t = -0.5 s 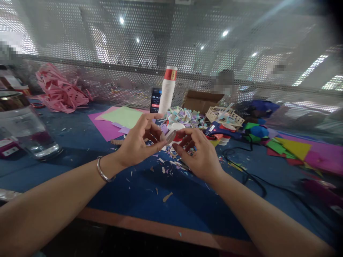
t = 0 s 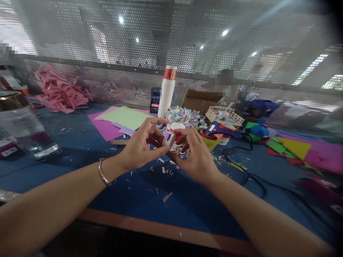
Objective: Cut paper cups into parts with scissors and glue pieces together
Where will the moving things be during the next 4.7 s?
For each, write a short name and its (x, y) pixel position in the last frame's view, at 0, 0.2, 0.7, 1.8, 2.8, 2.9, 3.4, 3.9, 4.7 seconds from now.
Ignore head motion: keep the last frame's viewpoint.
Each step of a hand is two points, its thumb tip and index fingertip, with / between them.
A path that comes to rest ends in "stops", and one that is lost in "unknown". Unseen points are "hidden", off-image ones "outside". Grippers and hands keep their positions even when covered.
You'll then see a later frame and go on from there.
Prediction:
white round paper cup base: (171, 140) (171, 141) (166, 136) (165, 137) (171, 141) (170, 141) (169, 143) (163, 143) (165, 154)
left hand: (172, 149)/(166, 122) (171, 148)/(173, 134) (166, 136)/(162, 136) (166, 138)/(160, 141) (169, 147)/(173, 146) (170, 146)/(175, 144) (171, 142)/(170, 141) (164, 141)/(165, 142) (165, 152)/(164, 149)
right hand: (169, 151)/(173, 134) (170, 152)/(173, 135) (171, 145)/(173, 138) (172, 144)/(173, 143) (173, 144)/(175, 147) (174, 144)/(175, 147) (172, 143)/(174, 150) (179, 139)/(182, 147) (191, 150)/(194, 154)

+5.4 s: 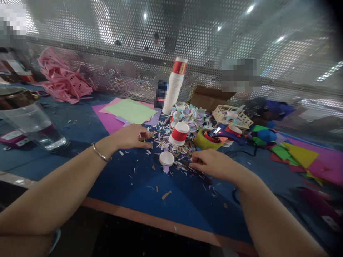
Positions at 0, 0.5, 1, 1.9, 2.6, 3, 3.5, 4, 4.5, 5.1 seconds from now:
brown cardboard scrap: (150, 136) (150, 137) (162, 139) (169, 153) (169, 167) (173, 166) (173, 163) (176, 161) (176, 155) (174, 153)
left hand: (149, 147)/(147, 142) (149, 138)/(145, 143) (163, 140)/(162, 143) (169, 152)/(167, 152) (173, 162)/(168, 166) (179, 158)/(173, 166) (178, 156)/(170, 164) (178, 166)/(172, 171) (181, 159)/(174, 165) (181, 156)/(173, 162)
right hand: (191, 164)/(197, 168) (193, 166)/(198, 169) (189, 153)/(192, 157) (177, 154)/(177, 152) (172, 166)/(173, 170) (178, 161)/(177, 168) (174, 163)/(177, 168) (175, 165)/(182, 171) (179, 157)/(184, 167) (178, 157)/(181, 165)

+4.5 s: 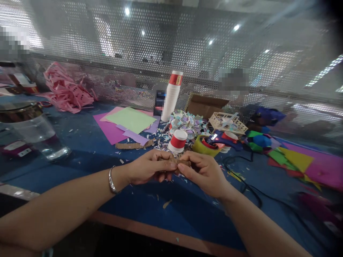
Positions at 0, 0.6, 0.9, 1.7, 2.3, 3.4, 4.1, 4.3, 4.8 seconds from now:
small brown cardboard square: hidden hidden hidden (188, 156) (172, 157) (172, 159) (176, 165) (177, 161) (166, 162)
right hand: (178, 164)/(184, 174) (177, 165)/(180, 172) (176, 162)/(177, 169) (179, 157)/(183, 163) (171, 166)/(179, 171) (175, 163)/(175, 168) (181, 168)/(183, 175) (180, 164)/(182, 173) (176, 172)/(182, 179)

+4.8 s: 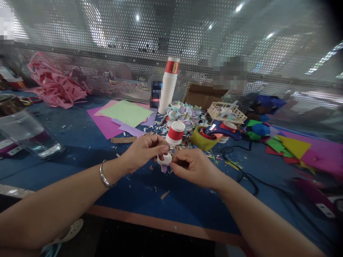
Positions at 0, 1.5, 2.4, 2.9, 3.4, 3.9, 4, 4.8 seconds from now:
white round paper cup base: (165, 159) (165, 159) (165, 159) (166, 160) (165, 160) (163, 153) (163, 152) (160, 145)
small brown cardboard square: (162, 154) hidden (165, 159) (165, 157) (165, 156) (162, 151) (162, 151) (159, 145)
left hand: (171, 148)/(166, 150) (169, 164)/(165, 163) (164, 151)/(168, 149) (166, 158)/(165, 158) (161, 165)/(172, 150) (166, 157)/(166, 138) (164, 157)/(167, 139) (162, 153)/(165, 132)
right hand: (173, 164)/(179, 171) (178, 157)/(184, 166) (174, 156)/(185, 165) (176, 155)/(186, 162) (177, 154)/(183, 161) (178, 153)/(186, 162) (178, 153)/(187, 162) (177, 153)/(181, 160)

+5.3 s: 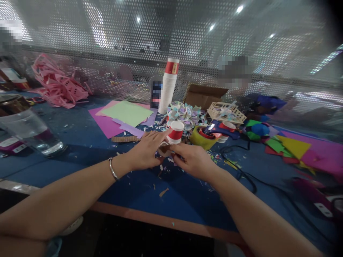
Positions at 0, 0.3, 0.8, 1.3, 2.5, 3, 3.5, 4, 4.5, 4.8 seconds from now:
white round paper cup base: (164, 148) (164, 149) (160, 143) stops
small brown cardboard square: (164, 148) (164, 149) (161, 143) stops
lavender paper strip: (130, 128) (130, 128) (130, 128) (130, 128) (133, 131) (128, 127) (163, 168) (140, 186) (145, 185) (147, 183)
left hand: (162, 156)/(173, 132) (161, 157)/(173, 130) (164, 152)/(164, 135) (162, 148)/(162, 136) (132, 133)/(137, 128) (127, 126)/(132, 125) (160, 168)/(162, 169) (165, 193)/(163, 199) (130, 190)/(134, 191) (134, 188)/(137, 188)
right hand: (175, 155)/(167, 150) (175, 155)/(167, 150) (175, 151)/(167, 146) (177, 149)/(171, 147) (175, 151)/(183, 159) (175, 150)/(182, 158) (172, 158)/(170, 157) (172, 191)/(172, 195) (171, 187)/(167, 190) (170, 185)/(167, 190)

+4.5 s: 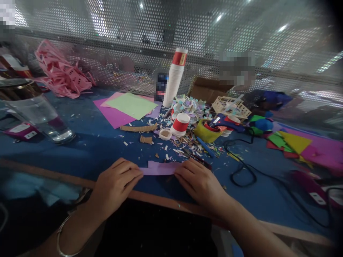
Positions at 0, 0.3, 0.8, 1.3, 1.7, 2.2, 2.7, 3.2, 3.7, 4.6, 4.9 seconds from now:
lavender paper strip: (157, 168) (158, 167) (164, 162) (168, 147) (154, 94) (146, 106) (144, 109) (155, 108) (159, 110) stops
dark scissors: (196, 158) (196, 158) (196, 158) (196, 158) (196, 158) (195, 158) (190, 138) (180, 133) (181, 137) stops
left hand: (140, 174)/(144, 175) (144, 173)/(147, 174) (152, 166)/(164, 166) (168, 163)/(163, 145) (170, 110)/(169, 111) (163, 116)/(162, 117) (162, 115)/(156, 120) (170, 119)/(171, 119) (174, 123)/(175, 124) (175, 126)/(180, 127) (175, 127)/(180, 129)
right hand: (178, 173)/(174, 177) (178, 172)/(174, 176) (180, 171)/(177, 160) (189, 165)/(191, 170) (206, 161)/(205, 160) (201, 161)/(199, 159) (196, 142)/(196, 142) (181, 132)/(178, 137) (181, 136)/(179, 140) (184, 135)/(185, 143) (182, 136)/(184, 144)

